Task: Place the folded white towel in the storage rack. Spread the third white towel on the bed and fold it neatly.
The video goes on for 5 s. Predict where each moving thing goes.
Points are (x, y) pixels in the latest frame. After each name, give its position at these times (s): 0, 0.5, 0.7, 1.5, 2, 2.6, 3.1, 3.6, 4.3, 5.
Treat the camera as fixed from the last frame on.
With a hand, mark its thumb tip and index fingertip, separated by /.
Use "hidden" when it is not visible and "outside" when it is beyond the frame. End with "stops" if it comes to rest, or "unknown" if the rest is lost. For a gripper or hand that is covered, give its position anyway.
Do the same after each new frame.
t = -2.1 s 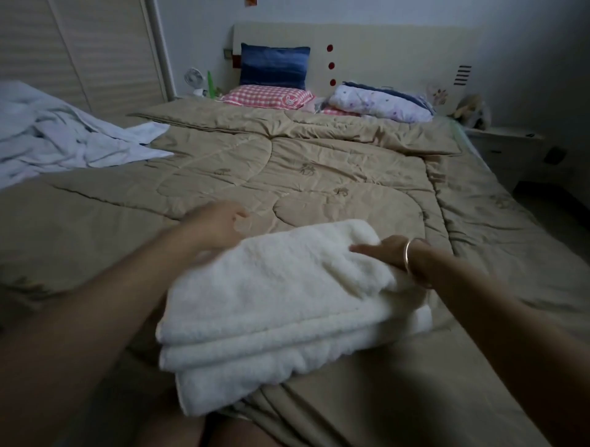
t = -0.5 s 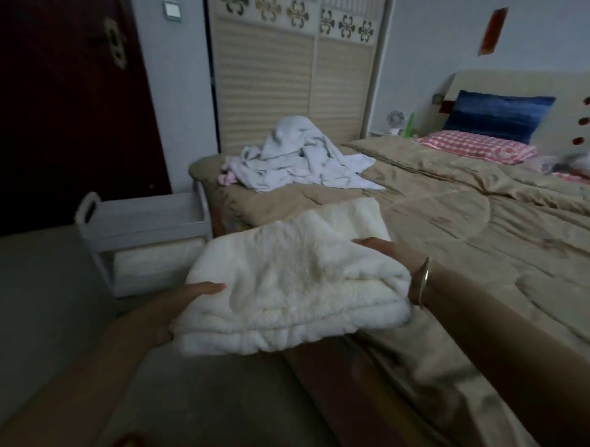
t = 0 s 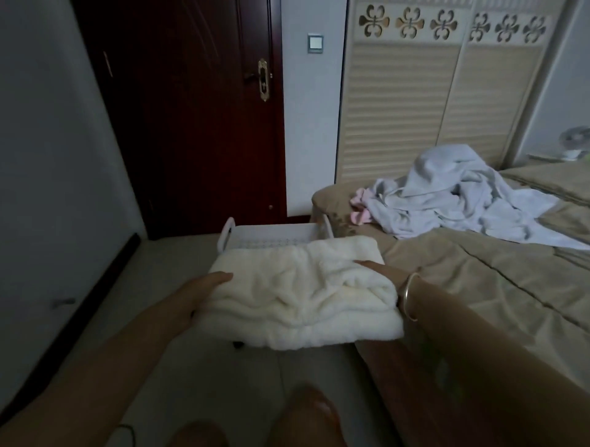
folded cream-white towel: (364, 304) (282, 231) (276, 223) (278, 238) (275, 240) (329, 242) stops
white embossed bath towel: (456, 184) (456, 184) (456, 184) (456, 184) (456, 184) (456, 184) (456, 184) (429, 193) (447, 193) (490, 256)

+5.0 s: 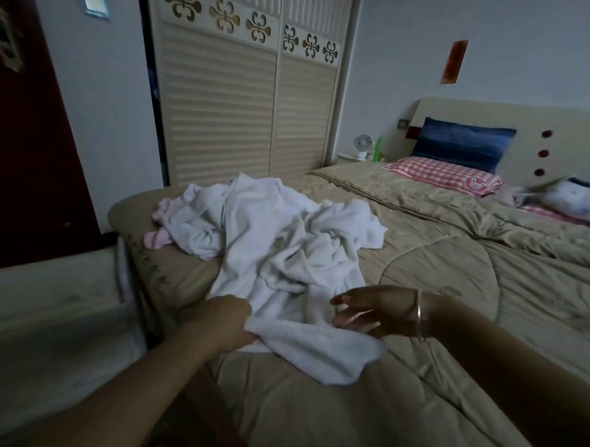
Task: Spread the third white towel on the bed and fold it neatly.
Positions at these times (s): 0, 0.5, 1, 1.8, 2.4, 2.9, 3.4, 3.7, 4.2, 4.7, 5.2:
white embossed bath towel: (290, 267) (294, 274) (340, 312) (355, 339) (418, 422) hidden outside (476, 441) (545, 431) (573, 400) (557, 430)
left hand: (258, 331)/(247, 326) (377, 364)/(368, 320) (363, 393)/(346, 379) outside outside unknown
right hand: (336, 303)/(325, 308) (364, 276)/(360, 288) outside (481, 318)/(462, 335) outside unknown

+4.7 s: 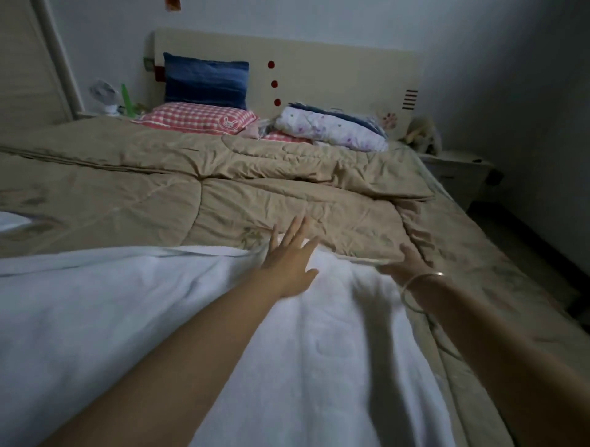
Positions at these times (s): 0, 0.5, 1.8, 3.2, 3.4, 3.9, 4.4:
white embossed bath towel: (157, 341) (145, 381) hidden outside outside (193, 426) (228, 442)
left hand: (318, 265)/(317, 230) (327, 363)/(339, 340) unknown
right hand: (377, 265)/(398, 245) (377, 307)/(386, 299) outside outside (450, 418)/(454, 423) (488, 318)/(487, 323) (523, 356)/(521, 358)

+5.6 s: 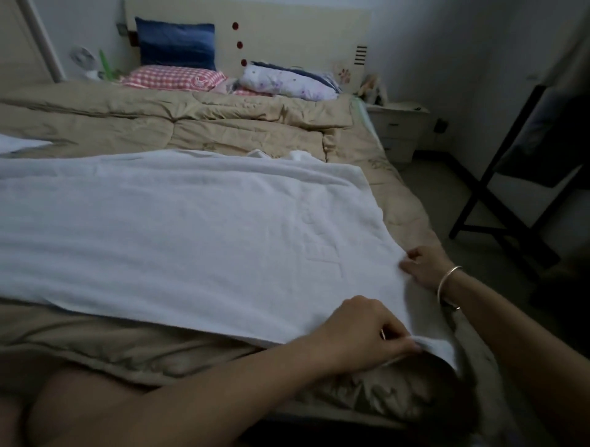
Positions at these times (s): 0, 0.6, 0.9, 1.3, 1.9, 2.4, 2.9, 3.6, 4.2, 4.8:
white embossed bath towel: (147, 235) (142, 240) (142, 240) (169, 221) (187, 193) (210, 179) (245, 172) (237, 175) (186, 187) (49, 185)
left hand: (422, 341)/(410, 339) (261, 272)/(255, 242) (257, 234)/(255, 224) (268, 213)/(264, 217) (247, 156)/(250, 152) (247, 137)/(244, 144) (287, 153)/(286, 136) (286, 159)/(285, 147) (141, 182)/(138, 194) outside
right hand: (398, 263)/(403, 267) (323, 251)/(339, 235) (330, 211)/(348, 195) (355, 200)/(373, 194) (314, 155)/(318, 154) (313, 134)/(316, 141) (326, 158)/(344, 139) (306, 154)/(311, 144) (231, 168)/(243, 167) outside

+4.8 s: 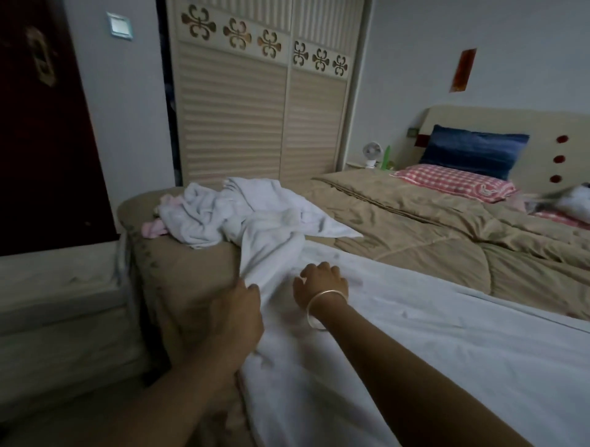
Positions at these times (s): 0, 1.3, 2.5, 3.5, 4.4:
white embossed bath towel: (424, 350) (307, 276) (309, 221) (344, 225) (331, 287)
left hand: (259, 309)/(260, 301) (197, 205)/(193, 219) (254, 176)/(247, 175) (265, 193)/(265, 182) (217, 271)/(229, 262)
right hand: (298, 275)/(308, 271) (218, 231)/(205, 229) (358, 145)/(367, 150) (301, 219)/(314, 223) (219, 341)/(238, 334)

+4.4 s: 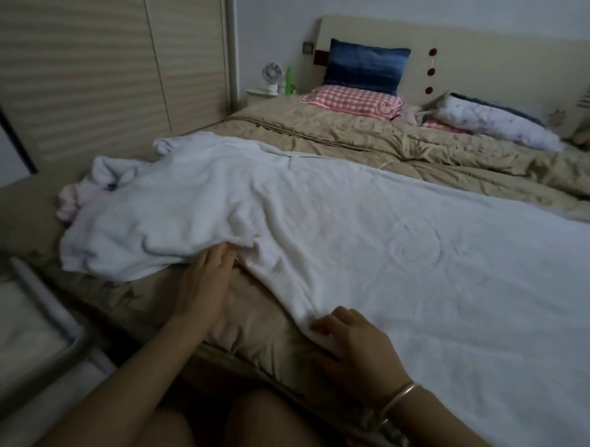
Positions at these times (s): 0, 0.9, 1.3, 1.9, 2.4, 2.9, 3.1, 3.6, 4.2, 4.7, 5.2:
white embossed bath towel: (387, 253) (370, 259) (365, 250) (348, 235) (420, 252) (585, 324) (581, 321) outside outside outside outside
left hand: (225, 272)/(231, 256) (132, 273)/(144, 270) (114, 255)/(85, 269) (100, 244)/(91, 256) (379, 240)/(368, 243) outside outside outside outside outside outside
right hand: (307, 353)/(311, 334) (302, 339)/(308, 355) (244, 347)/(234, 322) (245, 266)/(228, 292) (397, 256)/(370, 261) (567, 348)/(551, 357) (523, 327)/(529, 349) outside outside outside outside

